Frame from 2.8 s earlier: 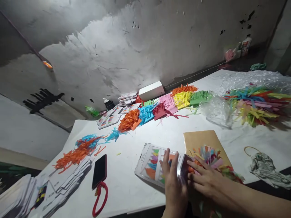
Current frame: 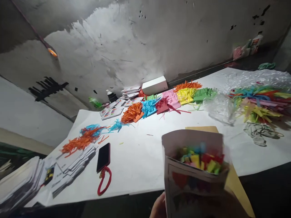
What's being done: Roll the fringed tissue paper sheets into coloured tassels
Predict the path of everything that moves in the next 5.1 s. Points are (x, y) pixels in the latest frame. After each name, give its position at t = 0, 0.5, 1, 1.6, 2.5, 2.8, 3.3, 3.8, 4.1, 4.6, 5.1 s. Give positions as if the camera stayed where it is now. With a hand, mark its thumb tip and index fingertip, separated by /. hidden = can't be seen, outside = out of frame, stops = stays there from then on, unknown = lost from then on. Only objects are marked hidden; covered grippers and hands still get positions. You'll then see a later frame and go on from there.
printed tassel packaging pouch: hidden hidden (187, 204) (191, 202) (193, 199) (189, 199) (189, 195) (191, 193) (185, 197) (177, 199) (196, 189)

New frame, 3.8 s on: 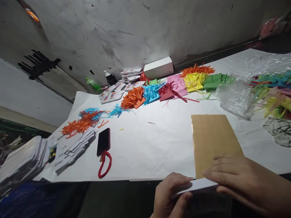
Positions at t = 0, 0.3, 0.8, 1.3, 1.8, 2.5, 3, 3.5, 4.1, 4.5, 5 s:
printed tassel packaging pouch: (202, 200) (195, 204) (184, 203) (209, 196) (202, 195) (184, 187) (173, 192) (187, 202) (179, 203) (176, 200) (177, 198)
tan sheet of round stickers: (215, 144) (215, 144) (215, 144) (215, 144) (215, 144) (215, 144) (217, 151) (200, 145) (197, 148) stops
left hand: (189, 198)/(189, 182) (194, 195)/(174, 161) (191, 198)/(172, 164) (212, 192)/(213, 196) (189, 185)/(196, 182) unknown

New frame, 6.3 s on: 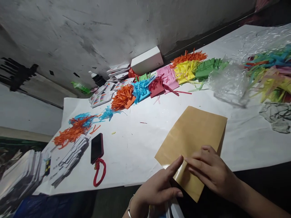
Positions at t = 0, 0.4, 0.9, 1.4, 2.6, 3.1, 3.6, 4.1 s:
printed tassel packaging pouch: (168, 210) (167, 210) (168, 209) (167, 209) (182, 212) outside (173, 209) (171, 205)
tan sheet of round stickers: (193, 147) (192, 144) (194, 140) (191, 148) (172, 132) stops
left hand: (182, 200)/(181, 157) (182, 201)/(181, 157) (182, 204)/(182, 158) (179, 199)/(177, 156) (172, 164)/(164, 141) (136, 178)/(142, 170) (169, 200)/(166, 186) (177, 194)/(185, 194)
right hand: (195, 166)/(186, 163) (197, 169)/(188, 168) (197, 172)/(187, 168) (196, 169)/(188, 168) (205, 164)/(207, 144) (192, 188)/(184, 161) (186, 175)/(176, 164) (194, 186)/(176, 177)

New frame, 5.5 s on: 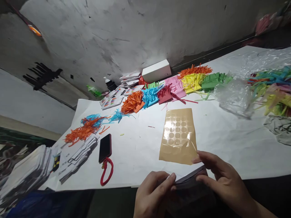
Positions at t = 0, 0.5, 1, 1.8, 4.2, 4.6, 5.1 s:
printed tassel packaging pouch: (191, 193) (193, 192) (195, 194) (199, 189) (205, 186) (198, 190) (195, 194)
clear round sticker: (194, 146) (194, 145) (195, 158) (197, 146) hidden hidden hidden
left hand: (169, 185)/(175, 175) (171, 181)/(179, 174) (199, 180)/(208, 179) (201, 179)/(209, 178) (189, 175)/(194, 173) (185, 175)/(190, 170) (188, 173)/(190, 170)
right hand: (199, 174)/(198, 153) (203, 162)/(196, 154) (207, 170)/(199, 163) (215, 171)/(204, 151) (218, 179)/(209, 166) (211, 167)/(209, 152) (197, 177)/(199, 179)

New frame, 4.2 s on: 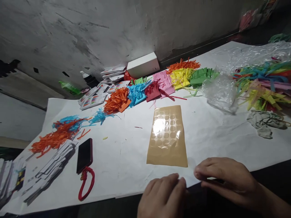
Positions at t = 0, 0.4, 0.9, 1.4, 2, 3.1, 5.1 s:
printed tassel packaging pouch: (193, 197) (185, 202) (182, 206) (181, 203) (180, 201) (195, 167) (84, 78)
left hand: (176, 186)/(181, 181) (172, 184)/(177, 178) (175, 180)/(177, 177) (169, 184)/(177, 170) (165, 188)/(167, 157) (172, 149)/(166, 136) (152, 137)/(152, 130)
right hand: (206, 185)/(197, 174) (199, 173)/(196, 157) (185, 186)/(187, 188) (183, 177)/(185, 182) (186, 175)/(177, 169) (181, 164)/(177, 138) unknown

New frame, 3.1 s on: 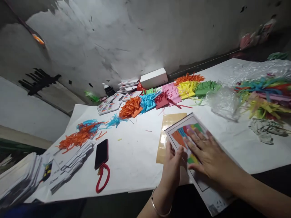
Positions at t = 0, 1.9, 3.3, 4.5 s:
printed tassel packaging pouch: (200, 162) (113, 90) stops
tan sheet of round stickers: (172, 136) hidden (218, 98) (218, 98)
stack of green fringed tissue: (206, 88) (206, 88) (200, 87) (190, 139)
left hand: (180, 146)/(175, 136) (162, 138)/(161, 133) (176, 115)/(175, 118) (178, 111)/(184, 110)

